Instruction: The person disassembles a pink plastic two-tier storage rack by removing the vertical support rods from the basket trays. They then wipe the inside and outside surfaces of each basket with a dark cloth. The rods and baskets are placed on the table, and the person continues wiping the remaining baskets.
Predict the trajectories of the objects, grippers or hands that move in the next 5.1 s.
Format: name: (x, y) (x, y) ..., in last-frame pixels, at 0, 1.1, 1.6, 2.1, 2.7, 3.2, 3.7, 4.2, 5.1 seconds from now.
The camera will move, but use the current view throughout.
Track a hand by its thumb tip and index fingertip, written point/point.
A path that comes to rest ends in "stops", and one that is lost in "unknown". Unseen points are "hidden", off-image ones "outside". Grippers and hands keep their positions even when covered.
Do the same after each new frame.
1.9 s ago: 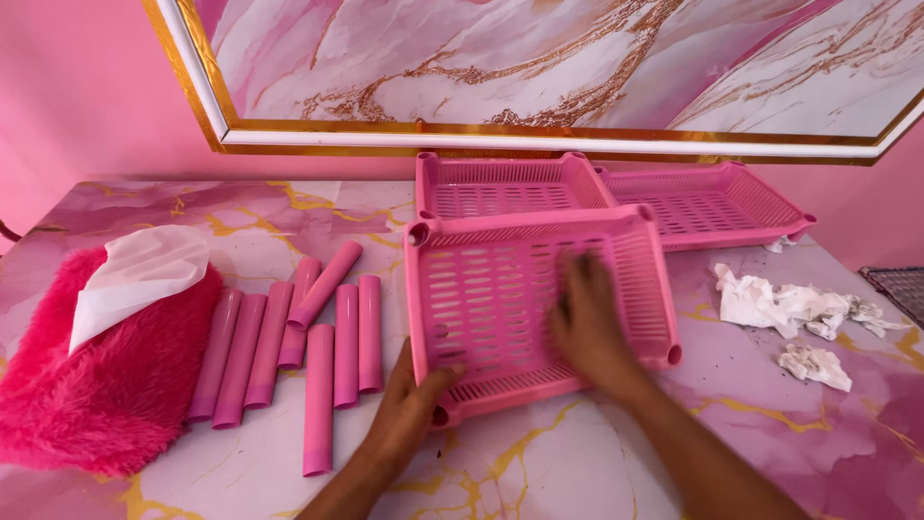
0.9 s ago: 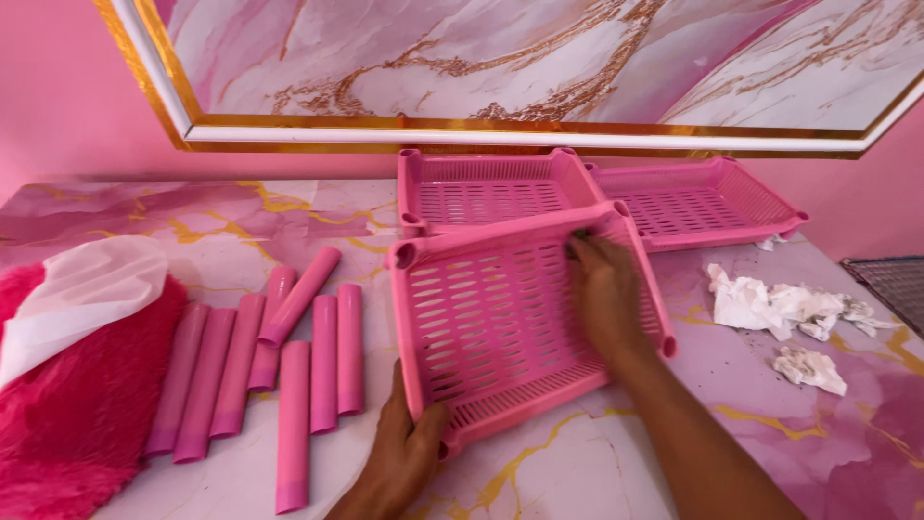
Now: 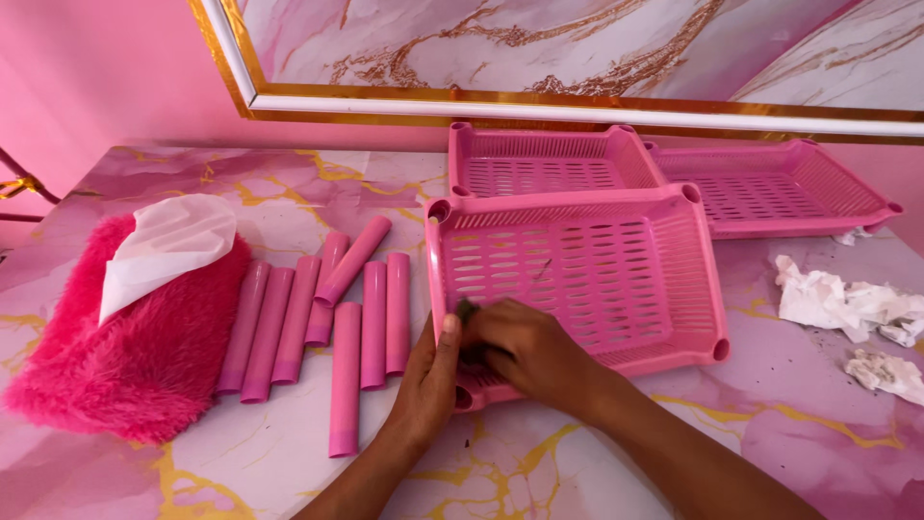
dark green cloth: (471, 324) (519, 333) (684, 239) (572, 257) (612, 278) (575, 292) (614, 288) (560, 326) (583, 281)
left hand: (453, 319)/(465, 300) (457, 317)/(465, 295) (459, 320)/(464, 302) (469, 324)/(468, 298) (464, 324)/(468, 301) (469, 324)/(467, 298) (467, 322)/(467, 302) (467, 323)/(464, 297) (555, 329)/(529, 270)
right hand: (485, 344)/(470, 325) (540, 343)/(516, 325) (697, 237)/(705, 207) (557, 279)/(567, 254) (613, 249)/(598, 245) (546, 286)/(549, 282) (579, 292)/(591, 288) (543, 331)/(548, 331) (588, 287)/(586, 245)

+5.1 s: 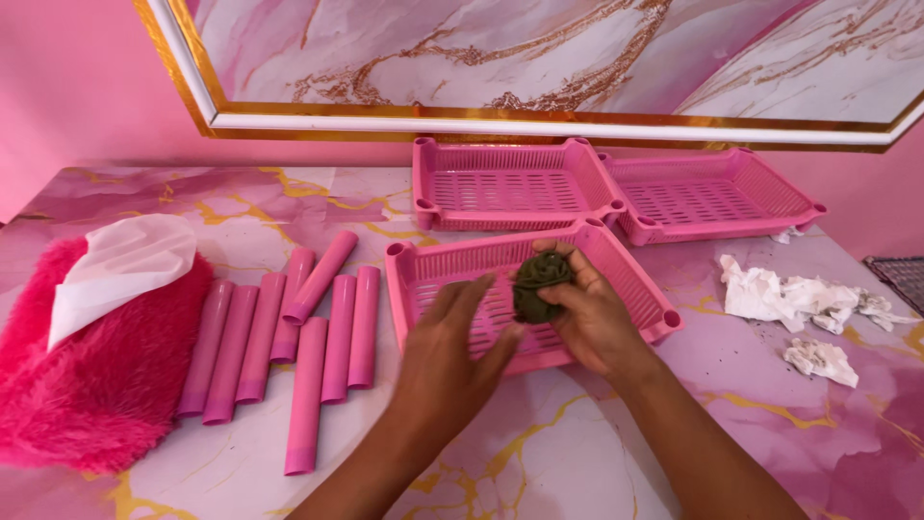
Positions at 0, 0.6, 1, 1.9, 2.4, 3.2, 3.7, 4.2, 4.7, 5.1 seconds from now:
pink slotted plastic basket tray: (525, 303) (525, 303) (525, 303) (519, 310) (528, 312) (524, 314) (532, 322) (541, 323) (539, 339) (544, 330)
dark green cloth: (540, 286) (517, 283) (509, 287) (518, 307) (497, 293) (475, 253) (466, 266) (400, 293) (407, 315) (406, 376)
left hand: (513, 333)/(485, 278) (505, 315)/(488, 271) (495, 314)/(477, 268) (455, 398)/(455, 371) (481, 410)/(476, 400) (485, 413)/(481, 406) (484, 418)/(476, 409) (477, 412)/(473, 413) (452, 422)/(447, 397) (444, 433)/(412, 405)
right hand: (545, 292)/(541, 251) (546, 279)/(534, 263) (551, 273)/(541, 272) (526, 327)/(521, 315) (498, 309)/(492, 307) (476, 267)/(469, 253) (476, 282)/(469, 265) (428, 310)/(402, 308) (429, 332)/(407, 322) (436, 392)/(413, 383)

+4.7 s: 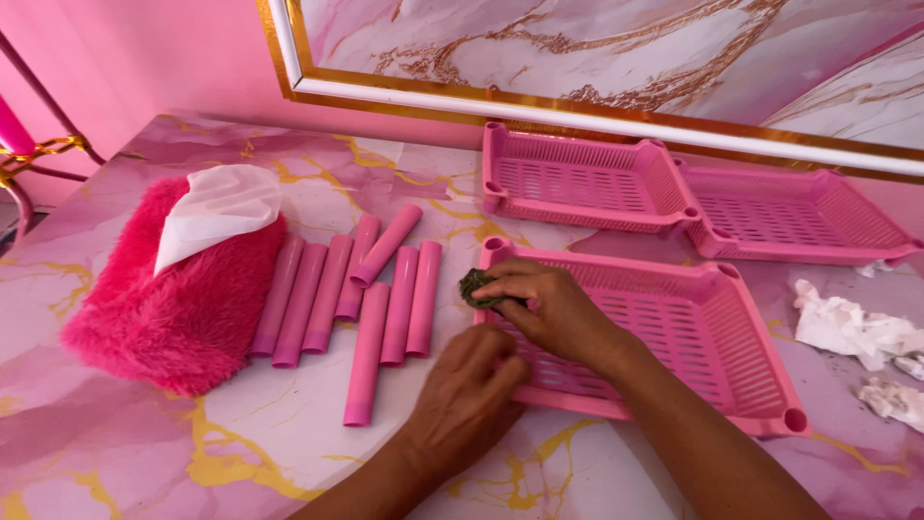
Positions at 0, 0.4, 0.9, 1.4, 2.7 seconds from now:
pink slotted plastic basket tray: (628, 329) (629, 322) (636, 329) (638, 349) (639, 350)
dark green cloth: (478, 289) (474, 348) (471, 343) (479, 345) (482, 320)
left hand: (515, 400)/(517, 373) (503, 410)/(474, 377) (498, 406)/(478, 376) (499, 404)/(481, 377) (498, 406)/(475, 383)
right hand: (497, 309)/(477, 296) (501, 368)/(480, 356) (490, 371)/(478, 355) (499, 369)/(487, 355) (502, 344)/(487, 329)

